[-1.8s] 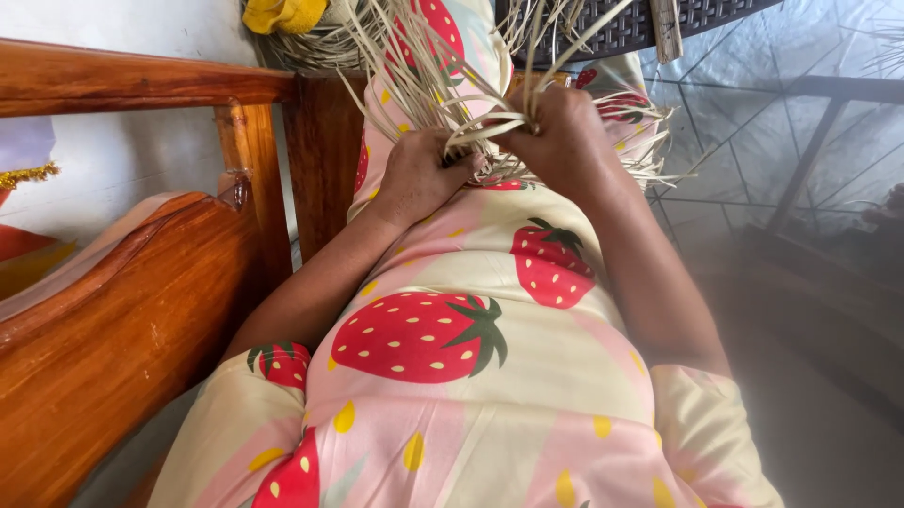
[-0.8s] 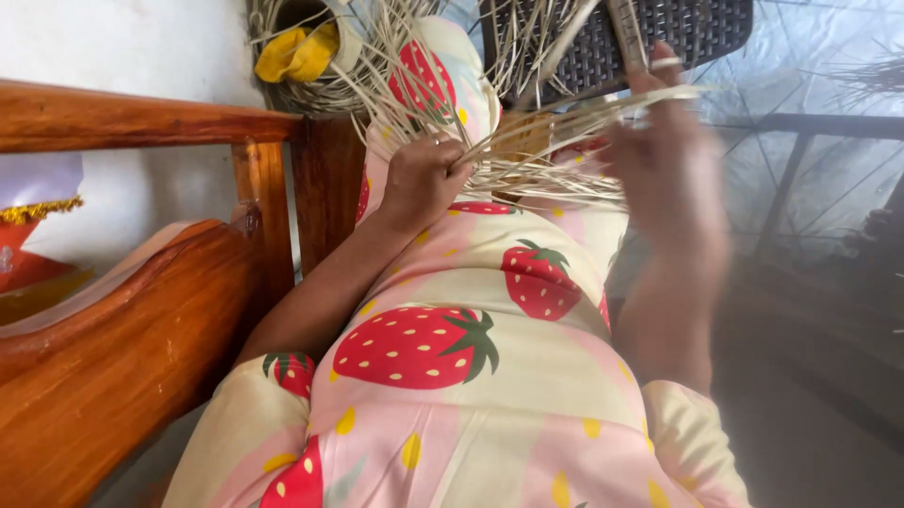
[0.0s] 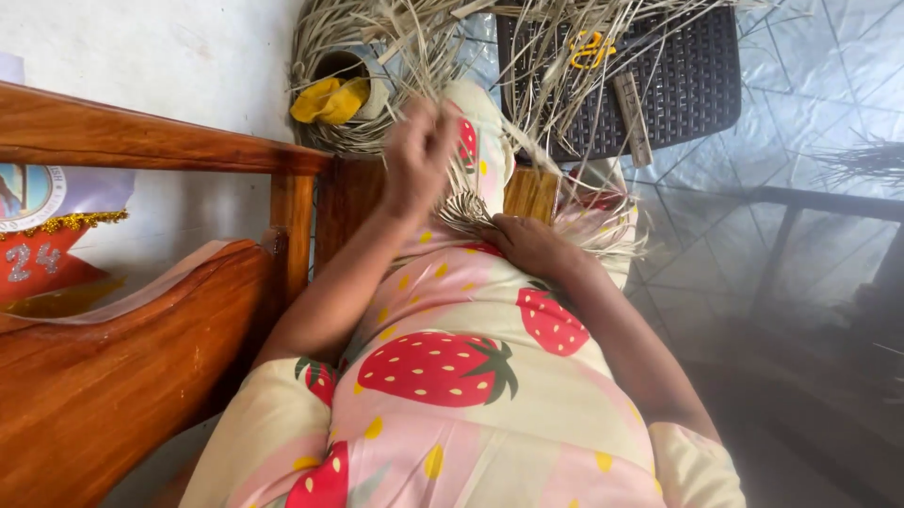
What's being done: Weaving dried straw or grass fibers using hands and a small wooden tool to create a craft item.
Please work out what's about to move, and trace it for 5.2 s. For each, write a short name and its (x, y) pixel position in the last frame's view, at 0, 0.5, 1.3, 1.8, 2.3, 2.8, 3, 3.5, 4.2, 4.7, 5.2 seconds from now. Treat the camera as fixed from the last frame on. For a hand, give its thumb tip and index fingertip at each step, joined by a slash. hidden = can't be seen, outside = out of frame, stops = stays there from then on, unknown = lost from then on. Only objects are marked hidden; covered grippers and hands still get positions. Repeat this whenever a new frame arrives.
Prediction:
woven straw piece with loose ends: (466, 212) (474, 213) (496, 216) (500, 209) (473, 173) (482, 139) (492, 148) (539, 221) (604, 247) (573, 224) (588, 229)
single long straw strand: hidden hidden hidden hidden (523, 108) (507, 79) (508, 121) (567, 217) (552, 246) (401, 295) (451, 192)
left hand: (449, 113)/(452, 120) (379, 20)/outside (517, 216)/(495, 204) (511, 218)/(509, 188) (486, 206)/(493, 165) (478, 179)/(489, 141) (471, 146)/(483, 118) (523, 207)/(530, 202) (566, 269)/(538, 265) (252, 367)/(251, 360) (354, 295)/(369, 301)
right hand: (488, 233)/(499, 237) (492, 230)/(503, 237) (641, 302)/(643, 321) (564, 182)/(567, 172) (521, 146)/(517, 138) (494, 109)/(489, 102) (494, 137)/(492, 126) (588, 228)/(590, 224) (563, 252)/(553, 243) (526, 249)/(518, 237) (856, 352)/(864, 338)

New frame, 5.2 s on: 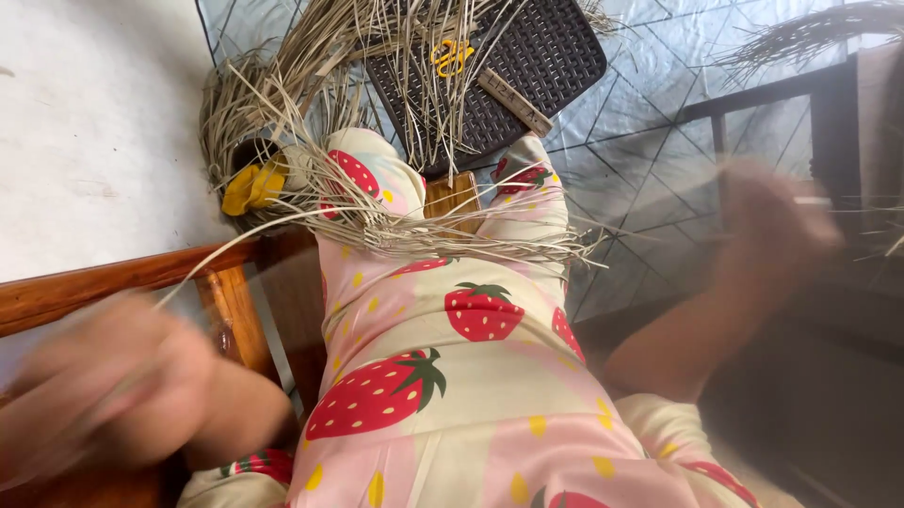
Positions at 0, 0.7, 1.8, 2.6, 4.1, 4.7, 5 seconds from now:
woven straw piece with loose ends: (381, 229) (404, 206) (386, 222) (365, 242) (367, 236) (358, 235) (371, 238)
single long straw strand: (212, 257) (450, 208) hidden hidden hidden hidden hidden
left hand: (120, 393)/(166, 387) (446, 230)/(437, 226) (463, 216)/(458, 213) (362, 200)/(376, 196) (421, 198)/(416, 204) (330, 182)/(318, 198) (400, 189)/(391, 196)
right hand: (734, 221)/(731, 205) (461, 214)/(455, 213) (484, 234)/(474, 230) (481, 212)/(473, 200) (442, 205)/(430, 201) (620, 142)/(621, 146) (442, 190)/(426, 177)

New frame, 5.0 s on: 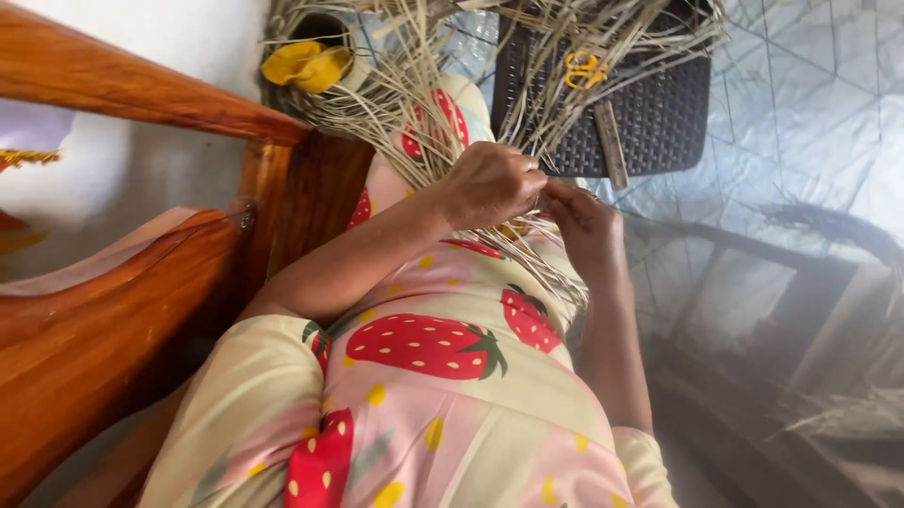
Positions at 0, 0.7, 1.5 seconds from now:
woven straw piece with loose ends: (480, 214) (445, 208) (455, 202)
left hand: (530, 187)/(520, 188) (354, 102)/(364, 94) (356, 101)/(368, 93)
right hand: (556, 208)/(551, 189) (488, 233)/(489, 226) (478, 191)/(472, 174)

